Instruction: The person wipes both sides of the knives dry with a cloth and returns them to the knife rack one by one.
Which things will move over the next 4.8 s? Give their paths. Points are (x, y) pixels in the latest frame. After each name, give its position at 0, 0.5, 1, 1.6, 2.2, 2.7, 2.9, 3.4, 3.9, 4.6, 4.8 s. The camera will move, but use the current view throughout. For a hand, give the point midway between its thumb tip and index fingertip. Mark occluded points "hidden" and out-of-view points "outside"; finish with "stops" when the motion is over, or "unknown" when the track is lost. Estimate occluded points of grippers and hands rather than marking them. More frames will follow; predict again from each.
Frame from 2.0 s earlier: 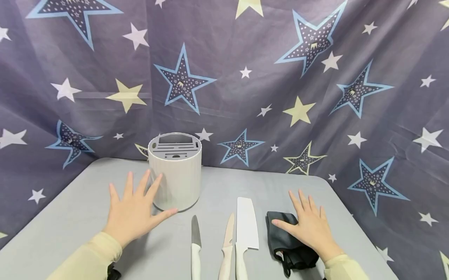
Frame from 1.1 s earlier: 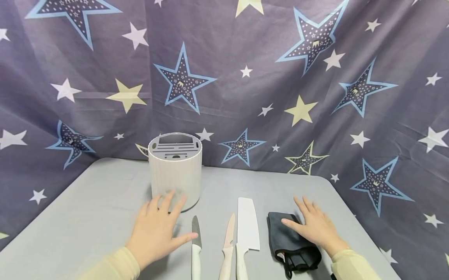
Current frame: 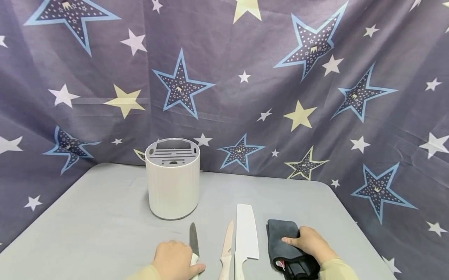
small white-handled knife with steel blade: (194, 253) (193, 253) (193, 252) (191, 253) (188, 244) (187, 233) (188, 229) (198, 225) (212, 227) (214, 229) (211, 231)
dark gray folded cloth: (289, 249) (288, 249) (287, 248) (286, 248) (287, 247) (286, 241) (285, 231) (275, 210) (257, 203) (246, 214) (245, 218)
left hand: (189, 265) (188, 267) (187, 266) (185, 265) (184, 252) (182, 241) (185, 234) (195, 231) (206, 234) stops
right hand: (283, 237) (281, 237) (279, 236) (278, 235) (280, 236) (279, 224) (279, 214) (271, 202) (249, 199) (226, 212) (222, 218)

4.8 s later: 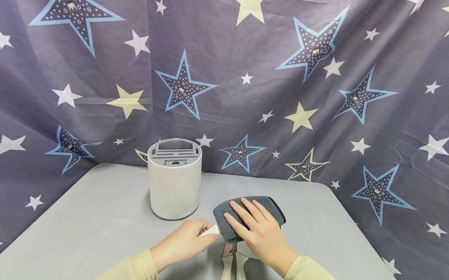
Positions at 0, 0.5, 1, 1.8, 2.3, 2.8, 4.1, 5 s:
dark gray folded cloth: (248, 217) (249, 217) (261, 211) (262, 211) (249, 218) (250, 218) (260, 213) (247, 221)
right hand: (225, 218) (225, 221) (240, 211) (241, 210) (224, 221) (225, 222) (238, 214) (223, 224)

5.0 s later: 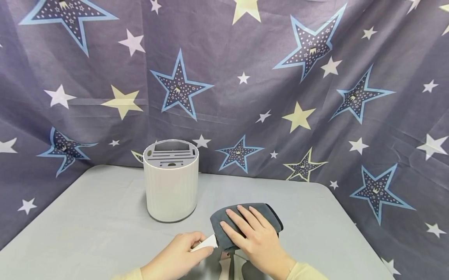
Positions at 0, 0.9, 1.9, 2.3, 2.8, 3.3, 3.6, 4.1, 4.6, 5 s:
small white-handled knife with steel blade: (210, 242) (213, 241) (213, 238) (213, 235) (215, 231) (216, 227) stops
dark gray folded cloth: (245, 223) (254, 218) (258, 212) (250, 209) (251, 220) (244, 220) (237, 218) (233, 220) stops
left hand: (208, 247) (208, 247) (206, 246) (206, 243) (207, 239) (210, 235) (212, 232) (212, 227) stops
right hand: (220, 226) (231, 219) (246, 208) (247, 207) (246, 207) (241, 203) (237, 202) (232, 200) (231, 199) (236, 199)

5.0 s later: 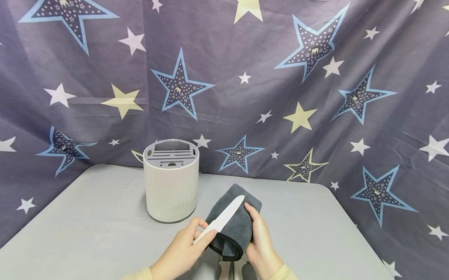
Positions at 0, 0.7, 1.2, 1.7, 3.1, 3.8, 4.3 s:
dark gray folded cloth: (234, 222) (250, 213) (251, 214) (244, 218) (247, 218) (252, 216) (243, 222)
right hand: (237, 200) (255, 194) (256, 196) (246, 198) (251, 198) (256, 198) (245, 201)

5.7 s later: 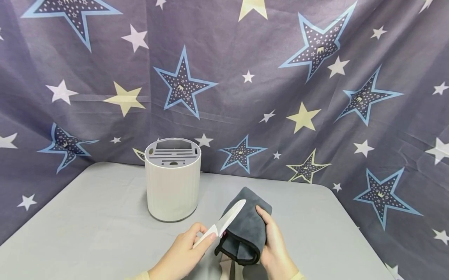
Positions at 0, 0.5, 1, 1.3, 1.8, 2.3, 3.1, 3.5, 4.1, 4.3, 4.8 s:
small white-handled knife with steel blade: (215, 229) (215, 229) (213, 229) (212, 226) (212, 222) (214, 217) (218, 218) (222, 218) (221, 216) (220, 214) (216, 211)
dark gray folded cloth: (245, 225) (253, 220) (256, 219) (256, 219) (249, 223) (242, 225) (238, 225) (237, 226) (238, 228) (237, 231) (233, 239)
left hand: (209, 234) (208, 235) (204, 232) (203, 232) (204, 228) (210, 225) (217, 226) (220, 229) (221, 228) (219, 225) (215, 220)
right hand: (246, 205) (257, 202) (260, 200) (261, 200) (252, 201) (245, 202) (234, 201) (235, 202) (232, 210) (230, 214) (225, 224)

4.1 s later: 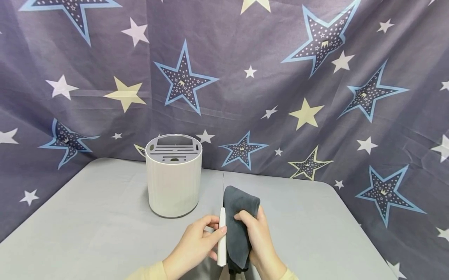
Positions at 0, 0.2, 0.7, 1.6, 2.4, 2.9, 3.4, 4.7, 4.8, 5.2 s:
dark gray folded cloth: (239, 226) (238, 229) (234, 236) (235, 236) (238, 232) (236, 233) (233, 236) (232, 236) (232, 235) (235, 232)
left hand: (222, 225) (220, 222) (216, 217) (215, 222) (218, 233) (218, 229) (215, 223) (215, 223) (215, 224) (218, 229)
right hand: (233, 207) (231, 211) (226, 221) (228, 219) (231, 213) (230, 216) (225, 223) (224, 223) (225, 222) (228, 216)

